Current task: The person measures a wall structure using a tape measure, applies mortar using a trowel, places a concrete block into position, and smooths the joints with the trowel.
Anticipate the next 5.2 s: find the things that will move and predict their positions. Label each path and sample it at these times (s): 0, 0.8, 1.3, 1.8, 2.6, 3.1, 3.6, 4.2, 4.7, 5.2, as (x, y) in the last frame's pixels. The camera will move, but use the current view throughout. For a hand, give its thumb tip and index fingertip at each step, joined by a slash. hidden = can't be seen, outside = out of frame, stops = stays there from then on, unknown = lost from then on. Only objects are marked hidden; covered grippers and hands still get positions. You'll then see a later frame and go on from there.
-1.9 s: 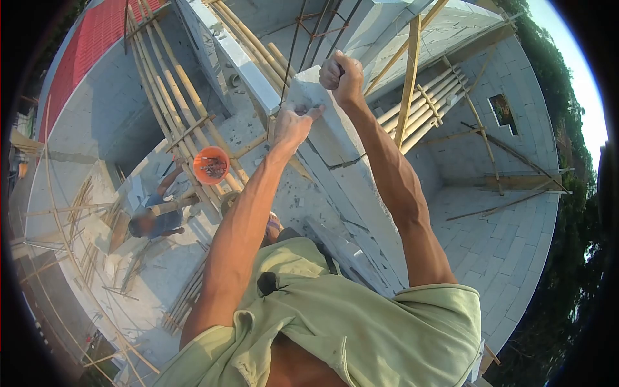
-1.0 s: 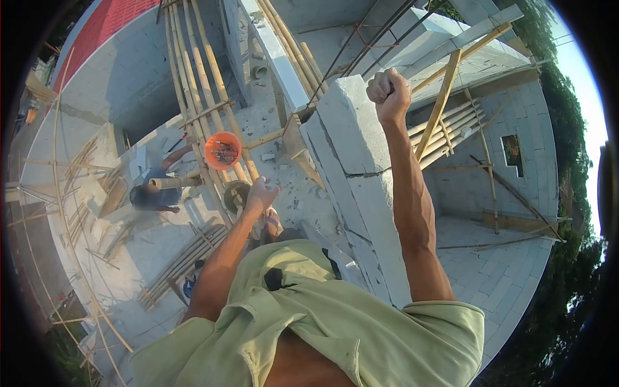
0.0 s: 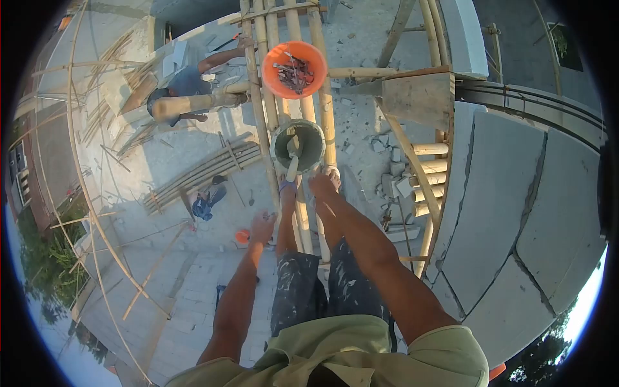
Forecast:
grey mortar bucket: (298, 146) (304, 157) (246, 217) (218, 256) hidden hidden hidden outside (206, 316) (217, 317)
wooden-handled trowel: (293, 157) (321, 177) (515, 187) (491, 307) outside outside outside (485, 364) outside (513, 361)
left hand: (276, 211)/(266, 208) (276, 161)/(278, 163) (217, 199)/(217, 201) (182, 218)/(183, 220) outside outside outside (197, 330)/(210, 287) (162, 252)/(167, 253) (167, 250)/(171, 254)
right hand: (306, 180)/(313, 182) (325, 197)/(324, 191) (479, 208)/(473, 202) (461, 312)/(466, 305) (358, 365)/(387, 357) outside (371, 370)/(393, 361) (449, 359)/(468, 341) outside/(506, 370) (477, 357)/(493, 342)

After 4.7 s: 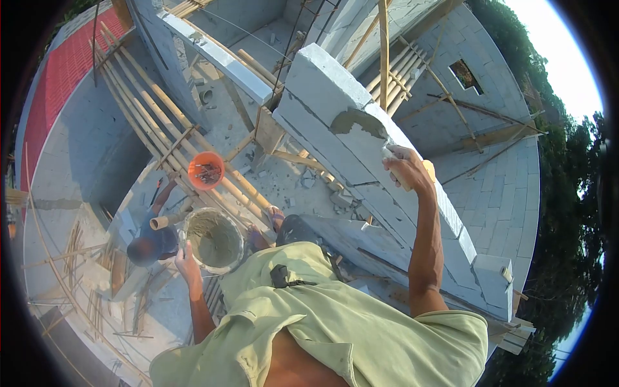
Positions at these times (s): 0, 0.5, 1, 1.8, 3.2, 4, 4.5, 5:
grey mortar bucket: (212, 241) (216, 238) (218, 240) (216, 242) (219, 240) (263, 201) (304, 200) (365, 225)
wooden-handled trowel: (375, 134) (355, 143) (380, 135) (331, 175) (379, 202) (263, 207) (294, 214) (365, 249)
left hand: (188, 240)/(192, 250) (190, 237)/(193, 248) (193, 236)/(195, 251) (191, 239)/(190, 254) (195, 235)/(191, 250) (246, 204)/(236, 217) (296, 217)/(280, 222) (349, 215)/(333, 223)
right hand: (387, 160)/(384, 152) (355, 171)/(362, 159) (393, 141)/(375, 136) (341, 172)/(346, 167) (381, 208)/(388, 199) (279, 229)/(281, 213) (295, 230)/(298, 227) (374, 267)/(361, 267)

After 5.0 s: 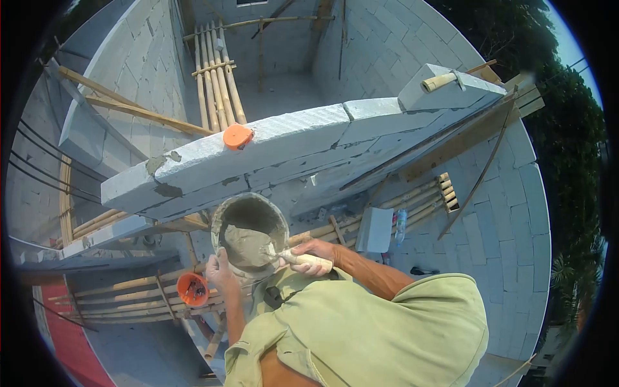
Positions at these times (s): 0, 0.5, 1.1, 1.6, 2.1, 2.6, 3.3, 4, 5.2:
grey mortar bucket: (249, 235) (254, 242) (264, 245) (262, 250) (330, 196) (338, 187) (361, 187) (287, 211) (259, 243)
wooden-handled trowel: (266, 252) (379, 116) (374, 117) (388, 126) (313, 204) (339, 200) (355, 206) (357, 167) (399, 155)
left hand: (227, 248)/(226, 266) (225, 247)/(230, 266) (237, 252)/(241, 271) (235, 256)/(240, 271) (310, 198)/(305, 216) (325, 189)/(320, 201) (364, 195)/(350, 199) (261, 202)/(266, 208) (239, 238)/(242, 245)
right hand: (292, 252)/(282, 266) (375, 138)/(367, 134) (374, 134)/(369, 136) (397, 132)/(382, 130) (331, 223)/(329, 218) (355, 213)/(351, 207) (366, 220)/(366, 216) (353, 194)/(351, 190) (397, 156)/(396, 155)

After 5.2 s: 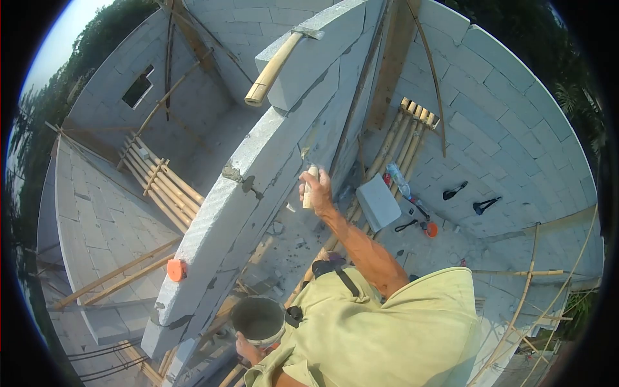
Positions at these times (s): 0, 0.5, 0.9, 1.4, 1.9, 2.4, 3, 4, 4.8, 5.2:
grey mortar bucket: (258, 321) (265, 338) (272, 338) (278, 347) (284, 345) (285, 350) (283, 360) (288, 368) (336, 362) (356, 362)
wooden-handled trowel: (309, 166) (319, 103) (308, 130) (356, 61) (340, 93) (301, 163) (300, 163) (269, 263) (246, 270) (240, 275)
left hand: (239, 330)/(248, 330) (255, 340)/(257, 344) (259, 316)/(266, 319) (266, 305)/(272, 307) (263, 310)/(271, 311) (262, 331)/(269, 331) (262, 346)/(268, 345) (285, 384)/(290, 383) (341, 375)/(344, 371) (368, 371)/(370, 367)
right hand: (305, 172)/(308, 167) (317, 116)/(318, 117) (307, 146)/(301, 145) (352, 68)/(353, 72) (336, 104)/(334, 109) (294, 176)/(296, 176) (295, 173)/(297, 174) (274, 272)/(279, 273) (252, 272)/(261, 265) (247, 277)/(256, 274)

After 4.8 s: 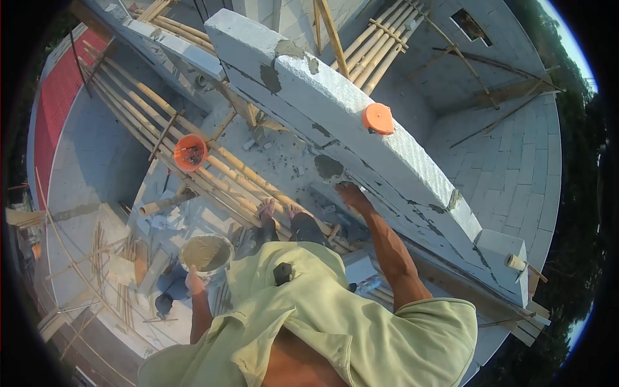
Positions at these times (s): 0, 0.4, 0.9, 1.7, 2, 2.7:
grey mortar bucket: (206, 254) (215, 283) (248, 306) (256, 312) (245, 308) (228, 258)
wooden-handled trowel: (334, 173) (325, 162) (341, 194) (272, 124) (277, 134) (224, 253)
left hand: (192, 263)/(196, 263) (208, 300)/(209, 297) (242, 320)/(244, 318) (249, 322)/(253, 319) (246, 322)/(249, 320) (219, 265)/(225, 267)
right hand: (334, 183)/(339, 191) (323, 171)/(325, 180) (337, 175)/(341, 184) (265, 135)/(271, 137) (270, 141)/(273, 147) (229, 248)/(228, 247)

